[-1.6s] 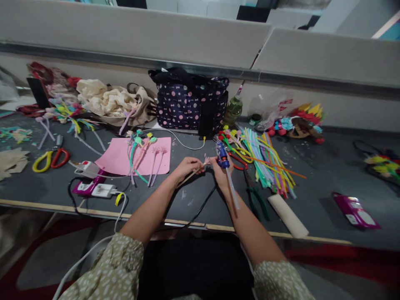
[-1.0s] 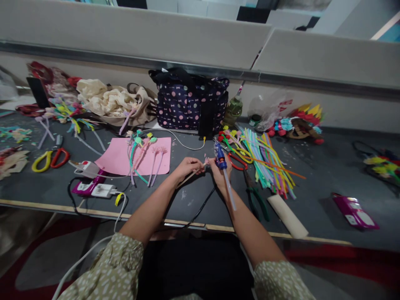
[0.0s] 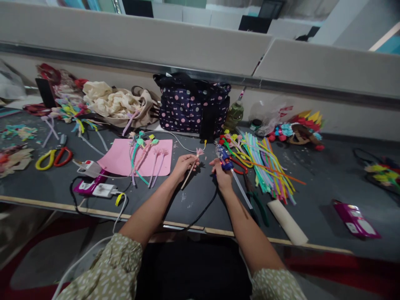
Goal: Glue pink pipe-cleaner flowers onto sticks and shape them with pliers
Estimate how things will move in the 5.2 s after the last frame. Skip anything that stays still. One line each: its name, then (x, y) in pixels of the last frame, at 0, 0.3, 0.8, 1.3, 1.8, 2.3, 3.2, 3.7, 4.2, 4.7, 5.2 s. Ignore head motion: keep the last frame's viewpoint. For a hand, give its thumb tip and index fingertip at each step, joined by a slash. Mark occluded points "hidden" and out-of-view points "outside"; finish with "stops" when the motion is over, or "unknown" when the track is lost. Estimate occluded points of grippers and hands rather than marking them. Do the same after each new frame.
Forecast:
pink pipe-cleaner flower on a stick: (194, 163) (192, 160) (192, 161) (193, 161) (193, 161) (193, 161) (190, 158) (187, 156) (188, 157) (197, 165) (197, 164)
blue hot glue gun: (224, 159) (214, 163) (211, 165) (211, 165) (210, 165) (209, 165) (221, 159) (211, 150) (216, 152) (219, 161) (220, 160)
left hand: (199, 158)/(199, 160) (194, 155)/(196, 158) (195, 156)/(196, 158) (196, 156)/(197, 158) (196, 156)/(197, 158) (196, 156)/(197, 158) (192, 152)/(192, 154) (188, 150)/(188, 152) (189, 151)/(190, 153) (200, 160)/(200, 162) (201, 159)/(200, 161)
right hand: (216, 158)/(212, 164) (205, 164)/(204, 168) (201, 166)/(202, 169) (201, 166)/(203, 169) (201, 167)/(202, 168) (200, 168)/(203, 170) (216, 161)/(216, 162) (205, 157)/(213, 153) (205, 155)/(209, 155) (205, 166)/(209, 166) (208, 164)/(211, 164)

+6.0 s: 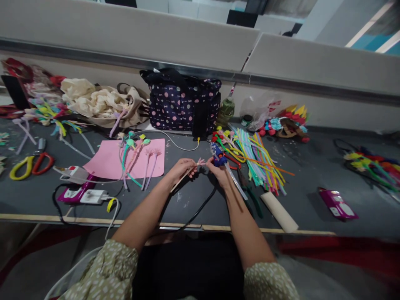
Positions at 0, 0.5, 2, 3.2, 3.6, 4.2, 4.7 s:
pink pipe-cleaner flower on a stick: (192, 169) (194, 169) (193, 171) (181, 162) (156, 196) (140, 239) (132, 262)
blue hot glue gun: (218, 155) (216, 156) (212, 158) (216, 170) (222, 184) (220, 193) (224, 189)
left hand: (198, 165)/(197, 167) (199, 166)/(198, 169) (198, 170)/(198, 171) (184, 165)/(182, 163) (153, 187)/(151, 181) (137, 235)/(134, 226) (132, 268)/(135, 251)
right hand: (207, 162)/(210, 163) (207, 162)/(210, 161) (205, 165)/(208, 163) (209, 166)/(208, 167) (215, 179)/(213, 180) (215, 197)/(216, 189) (221, 193)/(222, 189)

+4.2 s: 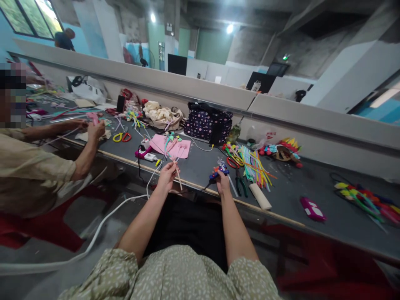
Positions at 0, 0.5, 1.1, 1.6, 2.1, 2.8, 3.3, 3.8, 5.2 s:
pink pipe-cleaner flower on a stick: (177, 169) (178, 168) (170, 169) (162, 169) (167, 149) (175, 149) (170, 144) (162, 148) (193, 176)
blue hot glue gun: (221, 169) (223, 168) (210, 164) (190, 157) (194, 157) (200, 158) (192, 155) hidden (185, 156)
left hand: (178, 164)/(175, 164) (179, 167)/(178, 167) (172, 167)/(171, 169) (163, 169)/(163, 169) (171, 153)/(170, 154) (179, 158)/(179, 155) (175, 150)/(173, 150) (171, 149)/(166, 150) (196, 171)/(198, 173)
right hand: (217, 169)/(218, 168) (221, 169)/(222, 169) (210, 163)/(211, 164) (187, 156)/(189, 157) (189, 158)/(193, 158) (195, 160)/(197, 160) (188, 156)/(190, 156) unknown

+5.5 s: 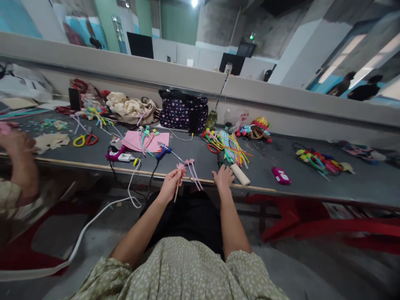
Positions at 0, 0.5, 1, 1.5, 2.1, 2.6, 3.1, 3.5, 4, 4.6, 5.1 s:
pink pipe-cleaner flower on a stick: (179, 175) (181, 177) (179, 180) (177, 185) (177, 182) (174, 180) (176, 182) (177, 185) stops
green-handled pliers: (221, 163) (221, 166) (215, 209) (209, 218) (195, 226) stops
left hand: (183, 171)/(186, 171) (184, 175)/(187, 176) (180, 184)/(179, 183) (179, 188)/(180, 187) (178, 185)/(178, 182) (174, 183)/(176, 181) (175, 184)/(176, 182) (176, 186)/(177, 183) (176, 186)/(179, 184) (173, 186)/(178, 187) (173, 188)/(178, 187)
right hand: (215, 171)/(223, 166) (224, 168)/(224, 167) (210, 220)/(204, 207) (206, 228)/(195, 215) (197, 240)/(184, 230) (194, 239)/(185, 222) (191, 240)/(182, 224) (192, 238)/(180, 227) (193, 242)/(181, 228) (192, 239)/(183, 228) (192, 236)/(185, 224)

